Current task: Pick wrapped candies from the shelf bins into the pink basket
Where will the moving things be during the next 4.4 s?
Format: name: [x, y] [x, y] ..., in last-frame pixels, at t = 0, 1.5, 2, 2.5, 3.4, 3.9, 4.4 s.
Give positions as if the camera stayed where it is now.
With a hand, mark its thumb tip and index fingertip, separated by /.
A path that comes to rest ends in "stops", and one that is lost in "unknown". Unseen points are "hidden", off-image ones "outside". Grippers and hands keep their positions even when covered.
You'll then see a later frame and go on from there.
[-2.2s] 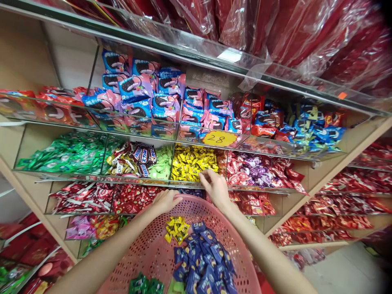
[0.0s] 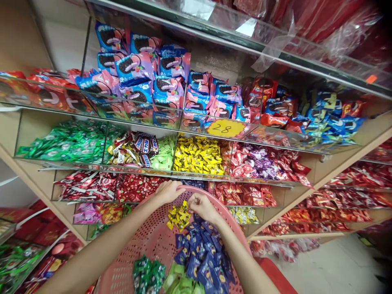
pink plastic basket: [178, 253] [177, 251] [180, 245] [180, 244] [177, 246] [176, 253] [176, 253]
yellow wrapped candy: hidden hidden hidden hidden [189, 177] [183, 196] [191, 215]
right hand: [188, 205]/[190, 205] [178, 211]/[184, 216] [201, 149]/[196, 146] [196, 147]/[187, 144] [192, 174]/[190, 173] [189, 199]/[187, 199] [198, 212]/[193, 213]

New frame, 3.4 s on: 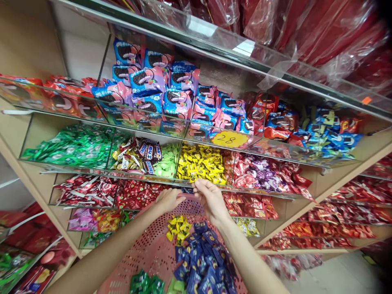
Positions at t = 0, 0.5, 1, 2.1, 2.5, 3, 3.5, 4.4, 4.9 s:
pink plastic basket: [178, 259] [176, 266] [176, 266] [176, 268] [177, 269] [176, 268] [175, 264] [181, 262] [178, 263]
yellow wrapped candy: [194, 186] [186, 204] [192, 225] hidden hidden hidden hidden hidden hidden
right hand: [197, 182]/[194, 181] [191, 208]/[190, 208] [199, 222]/[194, 223] [195, 222]/[192, 220] [190, 232]/[194, 228] [192, 242]/[192, 238] [192, 219]/[196, 224] [209, 154]/[212, 158] [210, 172]/[208, 177]

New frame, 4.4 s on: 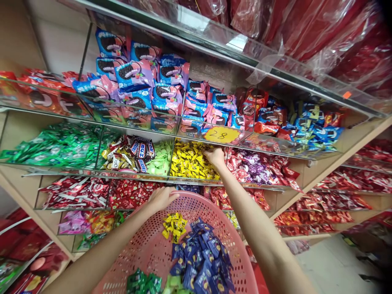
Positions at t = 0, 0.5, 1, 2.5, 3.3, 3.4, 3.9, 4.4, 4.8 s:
yellow wrapped candy: hidden [196, 173] [179, 206] [186, 222] hidden hidden hidden hidden hidden
right hand: [203, 150]/[205, 154] [203, 168]/[201, 173] [182, 198]/[184, 206] [190, 217]/[191, 221] [182, 200]/[189, 211] [188, 189]/[193, 200] [207, 164]/[206, 163] [207, 163]/[205, 162] [210, 155]/[209, 156]

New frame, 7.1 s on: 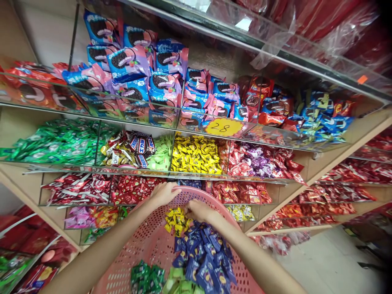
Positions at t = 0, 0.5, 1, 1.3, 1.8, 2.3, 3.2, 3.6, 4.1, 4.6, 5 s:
yellow wrapped candy: hidden hidden hidden hidden hidden [208, 162] [179, 186] [178, 194] [180, 206] [181, 207] hidden
right hand: [191, 215]/[189, 219] [192, 217]/[190, 219] [188, 222]/[187, 217] [186, 193]/[190, 194] [205, 163]/[207, 164] [210, 157]/[210, 161] [188, 182]/[188, 185] [184, 186]/[185, 190] [183, 202]/[182, 204] [185, 201]/[183, 204] [188, 201]/[184, 202]

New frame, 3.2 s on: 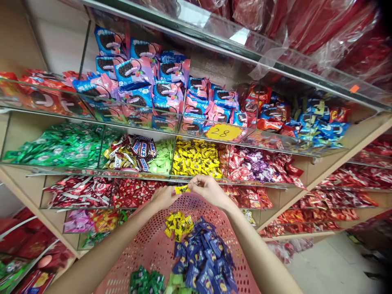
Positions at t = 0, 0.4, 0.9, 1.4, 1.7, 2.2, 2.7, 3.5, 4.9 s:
yellow wrapped candy: [181, 189] [179, 198] [180, 210] [182, 211] hidden hidden hidden hidden hidden
right hand: [189, 186]/[190, 189] [185, 190]/[186, 194] [183, 206]/[183, 209] [186, 205]/[184, 208] [188, 205]/[185, 206] [183, 206]/[182, 207] [185, 213]/[187, 212] [188, 208]/[188, 209] [213, 168]/[214, 168]

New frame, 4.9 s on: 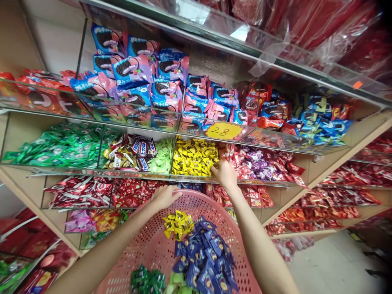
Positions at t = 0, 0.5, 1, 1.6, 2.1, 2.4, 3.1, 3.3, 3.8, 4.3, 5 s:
yellow wrapped candy: hidden [210, 168] [179, 211] [187, 218] hidden hidden hidden hidden hidden hidden hidden
yellow wrapped candy: hidden hidden hidden hidden hidden hidden hidden hidden [202, 166] [189, 187] [186, 191]
right hand: [213, 167]/[214, 167] [212, 164]/[212, 167] [184, 212]/[189, 216] [190, 215]/[192, 220] [190, 218]/[192, 224] [191, 213]/[192, 216] [203, 165]/[207, 173] [202, 165]/[206, 174] [202, 163]/[203, 167] [196, 188]/[197, 189] [190, 197]/[193, 195]

